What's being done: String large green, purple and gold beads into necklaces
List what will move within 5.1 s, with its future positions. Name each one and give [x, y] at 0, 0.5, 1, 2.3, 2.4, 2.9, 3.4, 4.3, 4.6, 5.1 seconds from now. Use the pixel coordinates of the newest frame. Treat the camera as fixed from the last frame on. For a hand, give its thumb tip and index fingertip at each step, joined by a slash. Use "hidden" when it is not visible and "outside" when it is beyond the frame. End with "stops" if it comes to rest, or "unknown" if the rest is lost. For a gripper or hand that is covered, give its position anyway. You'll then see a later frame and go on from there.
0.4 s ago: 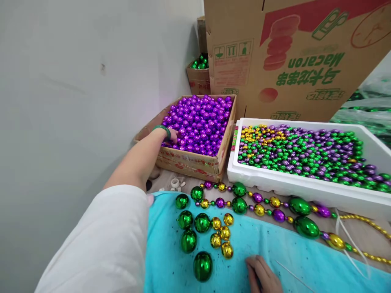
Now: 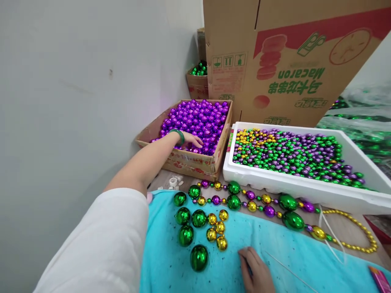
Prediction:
handful of large purple beads: hidden hidden [207, 149] [187, 127] [187, 127] [187, 127] [213, 201] [230, 249] [230, 255] [232, 264]
handful of large purple beads: hidden hidden hidden hidden hidden [210, 135] [264, 212] [235, 227] stops
left hand: [201, 150]/[203, 146] [208, 144]/[209, 139] [216, 147]/[217, 140] [186, 120]/[186, 118] [186, 121]/[185, 118] [185, 120]/[183, 117] [217, 196]/[215, 181] [242, 292]/[235, 248] [241, 288]/[236, 252] outside/[228, 277]
right hand: [244, 259]/[237, 254] [243, 258]/[237, 255] [243, 257]/[237, 257] [206, 149]/[210, 142] [207, 150]/[209, 143] [200, 124]/[198, 133] [263, 177]/[239, 192] [247, 226]/[240, 216] [249, 221]/[240, 212] [256, 243]/[254, 230]

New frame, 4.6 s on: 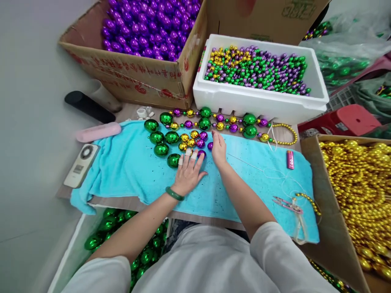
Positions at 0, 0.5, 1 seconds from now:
left hand: [206, 172]/[203, 154] [198, 173]/[197, 167] [204, 174]/[206, 170]
right hand: [215, 134]/[210, 131] [219, 148]/[220, 141] [211, 154]/[210, 145]

